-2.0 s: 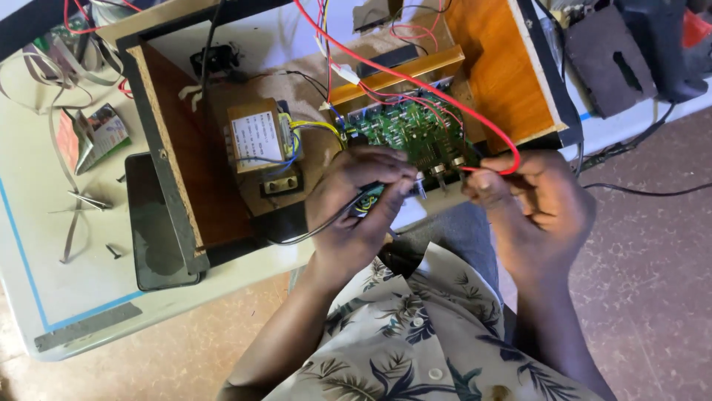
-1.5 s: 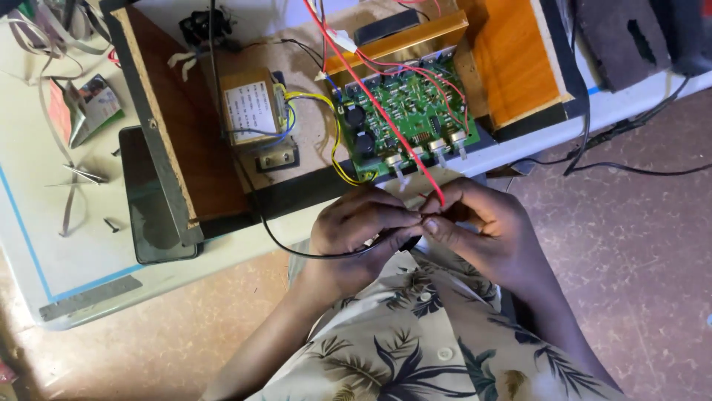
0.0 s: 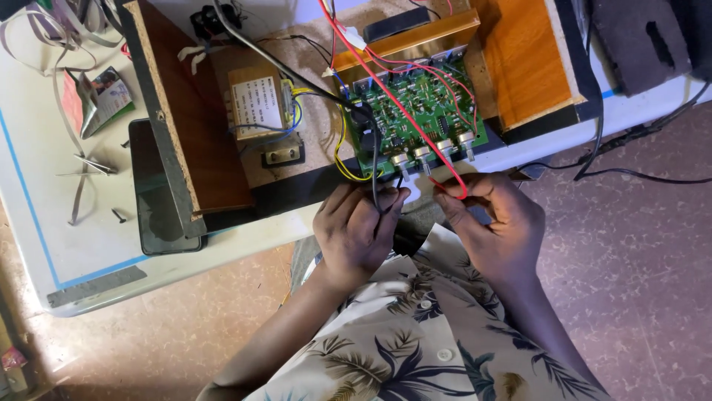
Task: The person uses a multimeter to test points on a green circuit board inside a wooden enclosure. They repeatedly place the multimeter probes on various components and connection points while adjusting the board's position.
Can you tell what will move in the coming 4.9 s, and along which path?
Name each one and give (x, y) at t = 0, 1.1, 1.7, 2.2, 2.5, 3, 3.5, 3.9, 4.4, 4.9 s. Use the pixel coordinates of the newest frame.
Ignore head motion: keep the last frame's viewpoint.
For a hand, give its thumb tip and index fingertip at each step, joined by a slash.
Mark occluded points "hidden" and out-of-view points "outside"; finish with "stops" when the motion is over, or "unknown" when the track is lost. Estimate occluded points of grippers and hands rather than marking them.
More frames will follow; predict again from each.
red multimeter probe lead: (461, 194) (452, 190) (449, 191) (452, 189) (454, 187) (455, 185) (456, 180) stops
black multimeter probe lead: (379, 207) (388, 210) (390, 208) (389, 209) (388, 210) (389, 210) (392, 211) stops
left hand: (404, 192)/(390, 199) (411, 184)/(399, 191) (412, 182)/(398, 191) (407, 182)/(399, 189) (406, 184)/(402, 190) (408, 185)/(404, 189) (409, 185)/(403, 189) (408, 186)/(404, 191) stops
right hand: (444, 195)/(456, 190) (433, 182)/(440, 183) (427, 182)/(436, 186) (427, 182)/(435, 183) (426, 183)/(436, 181) (424, 178)/(434, 174) (421, 175)/(431, 171) stops

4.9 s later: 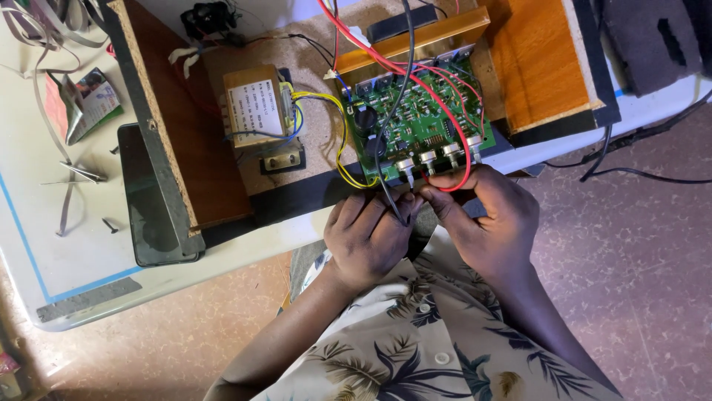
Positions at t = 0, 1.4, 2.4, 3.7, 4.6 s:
red multimeter probe lead: (464, 185) (473, 126) (466, 118) (460, 119) (460, 119)
black multimeter probe lead: (402, 221) (346, 215) (354, 118) (364, 142) (361, 146)
left hand: (412, 196)/(410, 204) (383, 210)/(384, 202) (401, 109)/(411, 101) (401, 120)/(403, 124) (411, 120)/(403, 126)
right hand: (430, 185)/(437, 177) (439, 124)/(441, 120) (448, 118)/(449, 100) (439, 118)/(447, 117) (435, 120)/(444, 114)

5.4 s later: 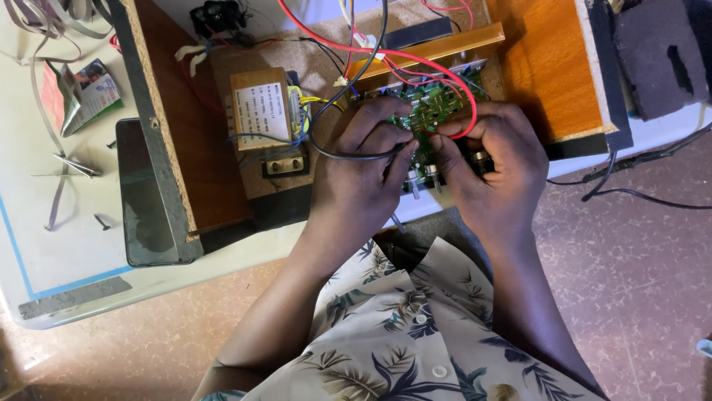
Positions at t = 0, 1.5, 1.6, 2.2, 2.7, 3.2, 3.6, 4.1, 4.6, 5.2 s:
red multimeter probe lead: (466, 133) (466, 132) (466, 132) (466, 132) (466, 131) (496, 132) (499, 171) (405, 207) (383, 192) (382, 195)
black multimeter probe lead: (364, 156) (364, 159) (363, 159) (363, 160) (363, 160) (349, 179) (350, 223) (352, 217) (340, 212) (336, 208)
left hand: (414, 134)/(409, 140) (415, 136)/(409, 139) (415, 135)/(409, 140) (417, 136)/(411, 139) (417, 136)/(409, 139) (412, 147)/(408, 143) (416, 188)/(419, 174) (414, 233)/(402, 215) (394, 202)/(397, 202) (391, 198)/(396, 201)
right hand: (439, 132)/(447, 129) (443, 132)/(447, 130) (443, 132)/(448, 130) (442, 132)/(447, 129) (443, 131)/(447, 128) (474, 130)/(478, 129) (462, 173)/(472, 167) (431, 232)/(412, 203) (436, 221)/(442, 207) (448, 213)/(447, 240)

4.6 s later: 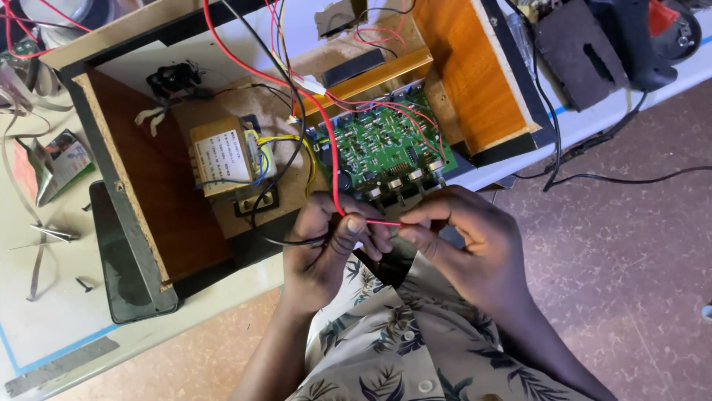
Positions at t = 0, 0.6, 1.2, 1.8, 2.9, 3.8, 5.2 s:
red multimeter probe lead: (347, 216) (346, 219) (336, 208) (353, 217) (405, 218) (427, 165) (412, 151)
black multimeter probe lead: (309, 241) (304, 238) (294, 229) (306, 237) (314, 262) (288, 224) (320, 198)
left hand: (357, 224)/(363, 223) (353, 221)/(361, 222) (344, 208)/(353, 212) (365, 221)/(369, 223) (365, 233)/(395, 176) (347, 192)/(345, 188) (357, 159)/(370, 156)
right hand: (401, 235)/(404, 222) (408, 227)/(414, 252) (403, 218)/(402, 209) (415, 216)/(412, 222) (387, 233)/(387, 235) (425, 175)/(426, 147) (399, 156)/(412, 149)

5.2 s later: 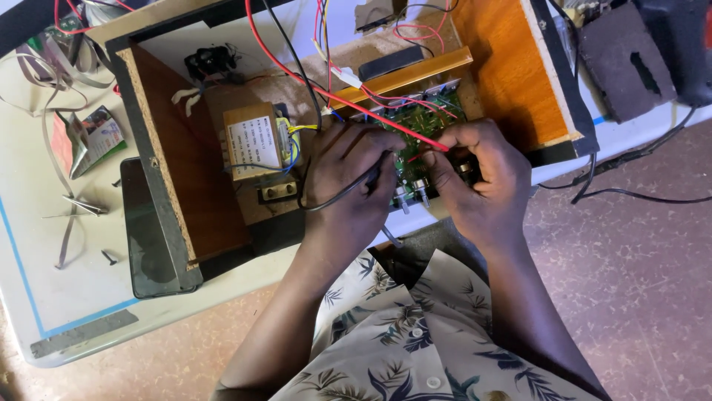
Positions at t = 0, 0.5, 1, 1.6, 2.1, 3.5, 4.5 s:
red multimeter probe lead: (444, 148) (441, 152) (442, 152) (440, 152) (443, 149) (319, 258) (451, 182)
black multimeter probe lead: (347, 189) (349, 188) (349, 190) (347, 191) (345, 193) (256, 304) (261, 270)
left hand: (388, 152)/(401, 150) (384, 156)/(397, 154) (383, 154)/(397, 154) (383, 155)/(395, 156) (385, 153)/(393, 159) (325, 281)/(348, 273) (330, 258)/(329, 259)
right hand: (429, 153)/(444, 147) (432, 153)/(440, 148) (431, 153)/(440, 148) (431, 154)/(439, 147) (427, 154)/(437, 147) (559, 121)/(558, 115) (440, 199)/(450, 168)

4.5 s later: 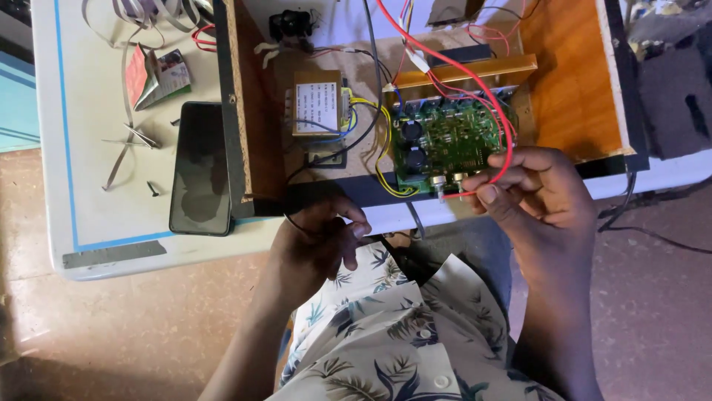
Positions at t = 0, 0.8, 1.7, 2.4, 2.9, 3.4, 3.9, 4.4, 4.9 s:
red multimeter probe lead: (498, 176) (451, 116) (487, 96) (481, 98) (493, 120) (517, 128) (515, 130) (506, 133) (498, 137)
black multimeter probe lead: (298, 226) (314, 223) (317, 226) (338, 197) (336, 195) stops
green circuit board with heatsink: (456, 136) (468, 115) (470, 117) (466, 116) (463, 120) stops
left hand: (364, 230)/(363, 230) (361, 201)/(376, 187) (361, 204)/(374, 192) (395, 179)/(415, 139) (388, 179)/(408, 138) stops
right hand: (485, 190)/(500, 164) (425, 148)/(440, 130) (467, 137)/(473, 112) (460, 142)/(463, 116) (450, 152)/(469, 129) (497, 151)/(496, 131) (485, 170)/(496, 130) (475, 197)/(487, 136) (485, 184)/(480, 144)

